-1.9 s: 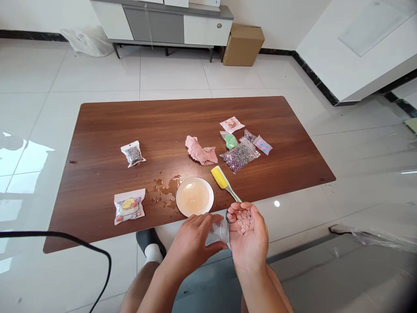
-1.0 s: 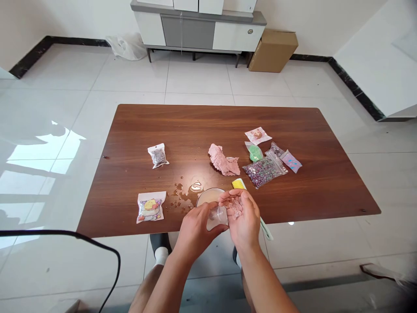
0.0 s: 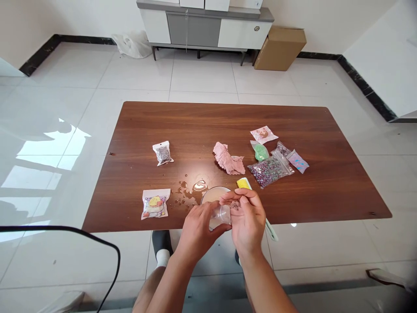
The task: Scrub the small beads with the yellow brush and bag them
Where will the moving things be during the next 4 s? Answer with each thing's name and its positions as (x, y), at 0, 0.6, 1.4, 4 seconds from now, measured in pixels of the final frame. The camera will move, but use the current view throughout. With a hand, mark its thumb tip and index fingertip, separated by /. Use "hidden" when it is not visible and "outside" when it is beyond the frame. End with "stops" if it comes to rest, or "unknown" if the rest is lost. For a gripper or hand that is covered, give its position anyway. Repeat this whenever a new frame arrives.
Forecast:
small clear zip bag: (220, 217) (219, 216) (218, 217) (173, 200)
right hand: (242, 196)/(237, 193) (243, 200)/(239, 192) (251, 208)/(249, 192) (223, 225)/(218, 214)

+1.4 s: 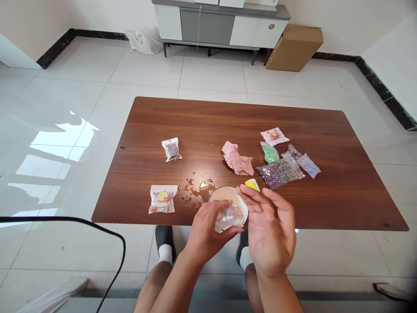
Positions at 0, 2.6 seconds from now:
small clear zip bag: (230, 217) (183, 197)
right hand: (267, 210)/(266, 193) (233, 225)/(227, 214)

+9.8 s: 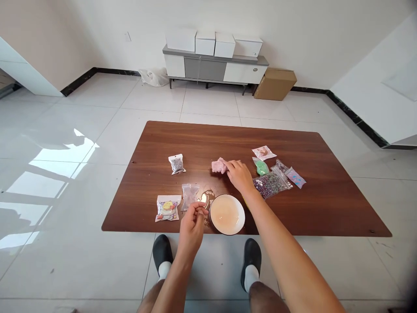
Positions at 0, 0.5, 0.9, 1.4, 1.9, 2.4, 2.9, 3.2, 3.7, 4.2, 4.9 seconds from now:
yellow-bristled brush with mint handle: hidden (255, 209) (257, 213) (258, 214) (260, 213) (250, 215) (246, 211) (237, 226) (227, 224) (232, 224) (243, 228)
handful of small translucent beads: hidden hidden hidden hidden (230, 209) (228, 211) (225, 213) (219, 214) hidden hidden (221, 212)
left hand: (203, 209)/(205, 205) (221, 215)/(220, 217) (230, 223)/(236, 215) (226, 215)/(233, 214) (237, 200)/(233, 201) (228, 196)/(223, 207) (226, 199)/(226, 196) (219, 197)/(222, 193) (217, 197)/(220, 192) (221, 199)/(225, 194) (213, 196)/(217, 193)
right hand: (228, 171)/(222, 163) (261, 215)/(260, 213) (264, 222)/(259, 222) (264, 220)/(260, 220) (264, 218)/(260, 218) (253, 218)/(249, 220) (251, 219)/(244, 207) (241, 232)/(234, 214) (231, 231)/(221, 214) (237, 234)/(227, 215) (247, 234)/(237, 216)

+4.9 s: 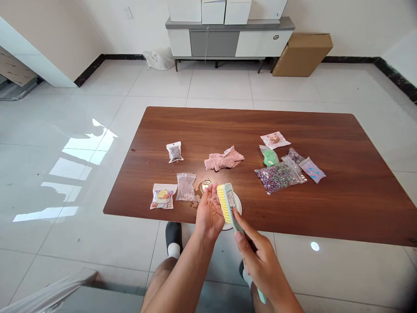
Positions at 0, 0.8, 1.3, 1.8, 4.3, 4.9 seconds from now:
yellow-bristled brush with mint handle: (237, 224) (225, 224) (240, 227) (226, 229) (225, 226) (227, 216)
left hand: (208, 188)/(211, 185) (214, 190)/(216, 184) (203, 189)/(208, 193) (207, 188)/(214, 184) (207, 193)/(214, 182) (205, 188)/(208, 183)
right hand: (237, 233)/(232, 211) (227, 235)/(219, 211) (241, 232)/(234, 212) (226, 233)/(220, 215) (227, 233)/(222, 212) (229, 224)/(224, 204)

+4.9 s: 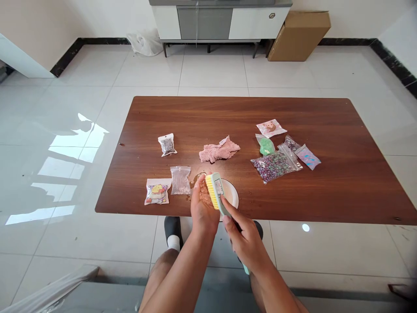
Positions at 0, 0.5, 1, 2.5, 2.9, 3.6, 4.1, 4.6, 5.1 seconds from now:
yellow-bristled brush with mint handle: (223, 208) (233, 213) (223, 213) (221, 212) (229, 217) (237, 218) (226, 213) (238, 217) (253, 201)
left hand: (200, 181)/(203, 176) (203, 182)/(201, 178) (198, 184)/(209, 176) (202, 183)/(214, 175) (202, 184)/(212, 180) (204, 181)/(204, 194) (208, 182)/(216, 178) (207, 181)/(214, 176) (203, 181)/(212, 177)
right hand: (226, 216)/(220, 196) (233, 220)/(227, 200) (224, 222)/(219, 201) (223, 224)/(216, 202) (230, 225)/(224, 204) (238, 221)/(227, 203) (231, 224)/(225, 202) (239, 218)/(228, 204) (248, 209)/(250, 189)

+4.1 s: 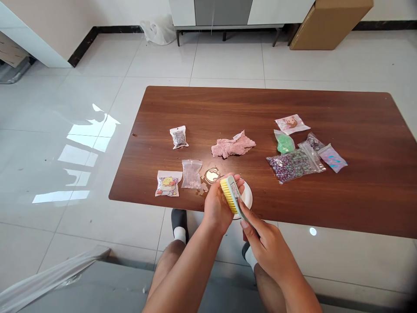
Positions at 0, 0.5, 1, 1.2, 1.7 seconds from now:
yellow-bristled brush with mint handle: (240, 212) (253, 217) (269, 202) (267, 191) (265, 181)
left hand: (222, 179)/(231, 175) (221, 177)/(228, 172) (217, 177)/(227, 173) (220, 178)/(224, 174) (215, 180)/(217, 175)
right hand: (245, 224)/(239, 200) (255, 218)/(241, 203) (264, 209)/(267, 189) (268, 198)/(270, 186) (267, 187)/(267, 177)

